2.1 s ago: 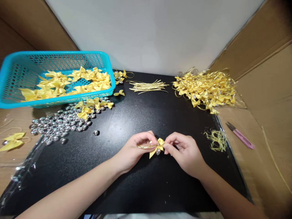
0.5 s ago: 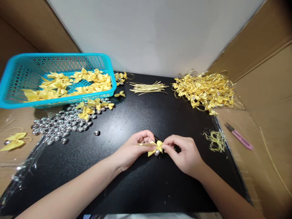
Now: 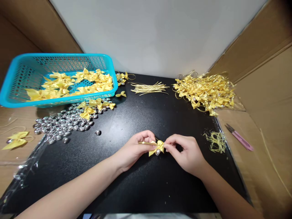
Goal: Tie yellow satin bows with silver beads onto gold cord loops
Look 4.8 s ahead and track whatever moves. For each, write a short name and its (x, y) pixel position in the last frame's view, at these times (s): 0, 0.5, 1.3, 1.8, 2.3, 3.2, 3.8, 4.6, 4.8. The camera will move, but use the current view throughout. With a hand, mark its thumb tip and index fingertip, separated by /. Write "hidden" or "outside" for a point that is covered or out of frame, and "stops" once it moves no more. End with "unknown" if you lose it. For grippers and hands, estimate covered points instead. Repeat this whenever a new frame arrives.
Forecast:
yellow satin bow with silver bead and gold cord: (158, 147) (158, 148) (158, 146) (157, 146) (158, 146) (158, 145) (159, 147) (158, 144) (155, 142)
left hand: (161, 147)/(154, 143) (160, 147)/(153, 144) (160, 145)/(154, 142) (160, 145)/(154, 143) (160, 144)/(157, 143) (160, 143)/(155, 142) (161, 146)/(161, 146) (160, 144)/(158, 141) (158, 141)/(152, 138)
right hand: (165, 144)/(165, 149) (167, 144)/(165, 151) (162, 145)/(163, 150) (160, 145)/(162, 150) (162, 143)/(163, 148) (161, 144)/(162, 148) (160, 145)/(163, 149) (164, 141)/(164, 145) (165, 142)/(163, 144)

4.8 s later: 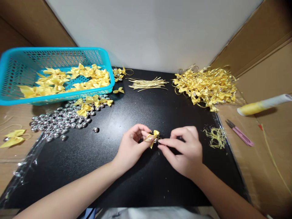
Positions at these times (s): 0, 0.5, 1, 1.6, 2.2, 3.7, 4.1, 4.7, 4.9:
yellow satin bow with silver bead and gold cord: (154, 138) (156, 140) (148, 130) (149, 129) (148, 129) (149, 131) (147, 132) (151, 133) (153, 134)
left hand: (157, 138)/(151, 135) (159, 141)/(150, 140) (151, 130)/(142, 129) (150, 129)/(141, 128) (149, 129)/(141, 127) (153, 132)/(153, 133) (147, 134)/(151, 133) (153, 133)/(149, 130) (155, 136)/(151, 134)
right hand: (163, 139)/(162, 140) (162, 140)/(156, 144) (201, 140)/(200, 143) (207, 136)/(204, 134) (285, 139)/(282, 134) (271, 124)/(260, 124) (246, 109)/(240, 110) (179, 128)/(176, 134) (165, 132)/(165, 136)

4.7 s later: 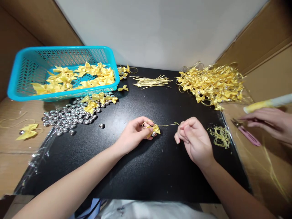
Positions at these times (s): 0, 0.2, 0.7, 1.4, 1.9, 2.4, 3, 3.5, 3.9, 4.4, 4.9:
yellow satin bow with silver bead and gold cord: (155, 130) (157, 130) (160, 134) (154, 130) (152, 128) (157, 128) (160, 130) stops
left hand: (157, 129)/(153, 127) (159, 132)/(155, 130) (160, 136)/(157, 138) (156, 131)/(158, 132) (153, 129)/(157, 128) (157, 128)/(157, 126) (160, 133)/(158, 129) stops
right hand: (183, 125)/(180, 131) (169, 129)/(169, 133) (163, 131)/(164, 135) (252, 110)/(265, 118) (266, 107)/outside (178, 131)/(176, 134) (165, 134)/(165, 139) (165, 134)/(166, 142) stops

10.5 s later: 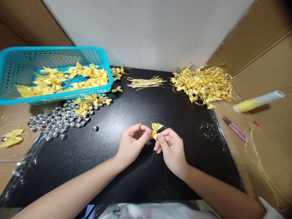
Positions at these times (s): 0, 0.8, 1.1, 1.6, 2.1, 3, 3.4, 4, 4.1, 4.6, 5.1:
left hand: (152, 131)/(151, 137) (153, 134)/(151, 141) (153, 135)/(152, 141) (154, 134)/(154, 140) (156, 136)/(155, 138) (156, 136)/(153, 134) (155, 136)/(156, 136) (152, 133)/(152, 137) (151, 133)/(151, 138) stops

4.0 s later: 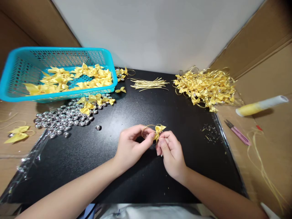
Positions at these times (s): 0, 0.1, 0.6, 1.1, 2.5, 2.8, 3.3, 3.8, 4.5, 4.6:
left hand: (154, 134)/(155, 138) (154, 134)/(154, 138) (154, 135)/(153, 137) (154, 136)/(154, 139) (159, 134)/(157, 138) (155, 130)/(154, 135) (158, 131)/(155, 139) (160, 133)/(152, 140) (154, 134)/(152, 138) (154, 135)/(153, 139)
right hand: (160, 138)/(158, 143) (161, 138)/(159, 144) (161, 138)/(159, 144) (161, 138)/(159, 144) (161, 134)/(160, 139) (158, 136)/(158, 141) (159, 137)/(159, 142) (160, 136)/(161, 142) (168, 133)/(166, 132) (165, 135)/(161, 134)

